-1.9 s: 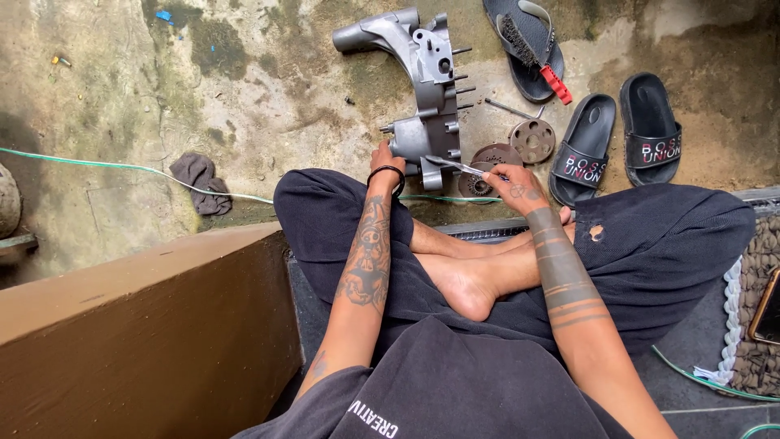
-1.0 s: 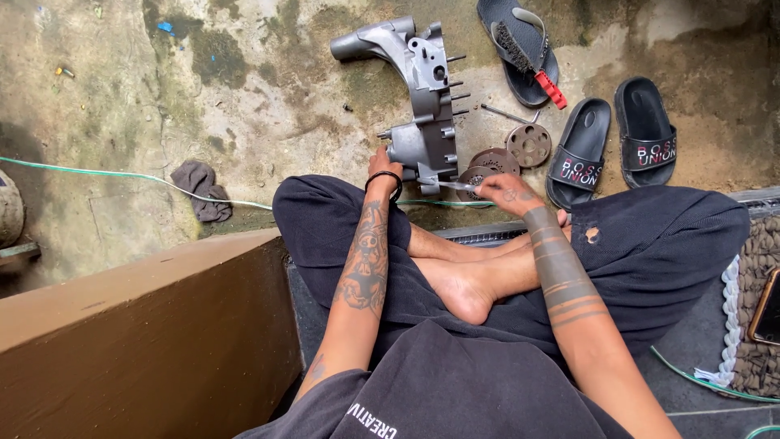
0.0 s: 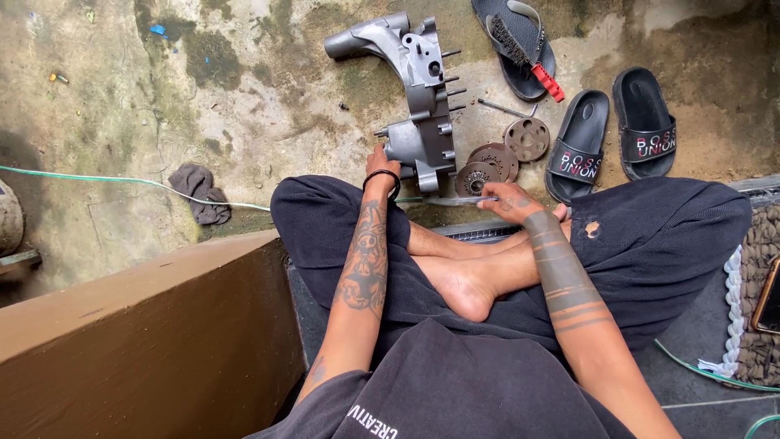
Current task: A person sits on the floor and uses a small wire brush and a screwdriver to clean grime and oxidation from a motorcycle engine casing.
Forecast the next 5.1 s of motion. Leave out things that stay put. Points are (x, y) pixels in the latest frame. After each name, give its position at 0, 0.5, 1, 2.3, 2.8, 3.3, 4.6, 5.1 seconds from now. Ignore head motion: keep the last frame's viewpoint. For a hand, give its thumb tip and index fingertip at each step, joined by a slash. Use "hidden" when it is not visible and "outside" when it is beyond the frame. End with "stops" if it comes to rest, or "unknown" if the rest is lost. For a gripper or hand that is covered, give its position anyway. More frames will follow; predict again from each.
small thin wire brush: (461, 200) (464, 185) (461, 181) (448, 170) (448, 174) (453, 169) (477, 110) (456, 113)
left hand: (390, 163)/(382, 144) (391, 163)/(384, 143) (391, 162)/(383, 143) (391, 161)/(383, 142) (391, 160)/(383, 140) (391, 160)/(383, 142) (409, 157)/(389, 137) (430, 165)/(383, 133)
right hand: (480, 204)/(483, 203) (479, 190)/(481, 183) (478, 183)/(477, 183) (476, 165)/(478, 185) (474, 166)/(479, 187) (483, 173)/(491, 189) (497, 108)/(507, 114) (470, 111)/(481, 114)

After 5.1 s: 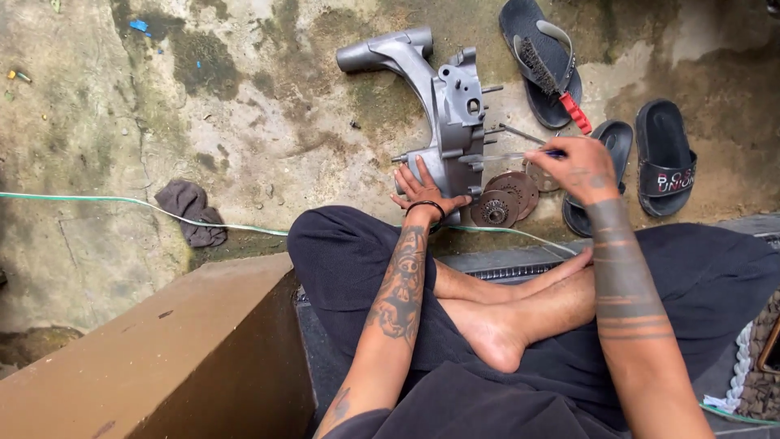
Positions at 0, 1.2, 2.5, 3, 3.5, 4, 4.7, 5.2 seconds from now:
silver motorcycle engine casing: (446, 119) (425, 124) (414, 125) (415, 126) (411, 124) (413, 119) (423, 118) (424, 115)
small thin wire brush: (509, 156) (521, 153) (497, 131) (479, 146) (460, 162) (459, 188) (457, 172) (461, 183)
left hand: (467, 198)/(415, 158) (456, 209)/(407, 170) (452, 212)/(418, 192) (454, 212)/(416, 182) (451, 211)/(417, 185) (456, 208)/(422, 186) (465, 199)/(426, 189) (468, 200)/(426, 198)
right hand: (527, 158)/(537, 159) (539, 167)/(539, 181) (512, 128)/(517, 140) (511, 133)/(518, 149) (472, 163)/(477, 176) (472, 184)/(475, 194) (468, 168)/(481, 181) (475, 176)/(484, 182)

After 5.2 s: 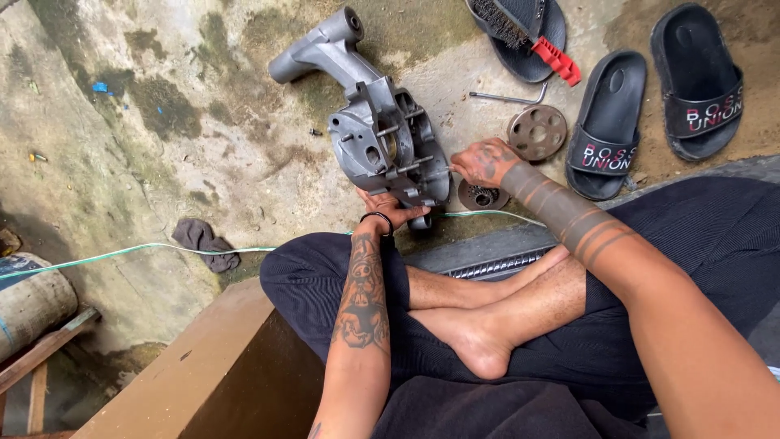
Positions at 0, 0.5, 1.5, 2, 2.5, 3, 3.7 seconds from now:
small thin wire brush: (442, 169) (434, 151) (457, 151) (428, 148) (436, 152) (436, 157) (423, 168)
left hand: (438, 208)/(404, 202) (434, 207)/(403, 211) (433, 206)/(402, 185) (436, 209)/(404, 186) (439, 209)/(402, 180) (436, 210)/(395, 174) (437, 211)/(395, 173)
right hand: (456, 158)/(469, 161) (447, 145)/(459, 145) (472, 152)/(490, 165) (435, 140)/(452, 140) (444, 150)/(462, 153) (452, 149)/(470, 158) (434, 159)/(445, 164)

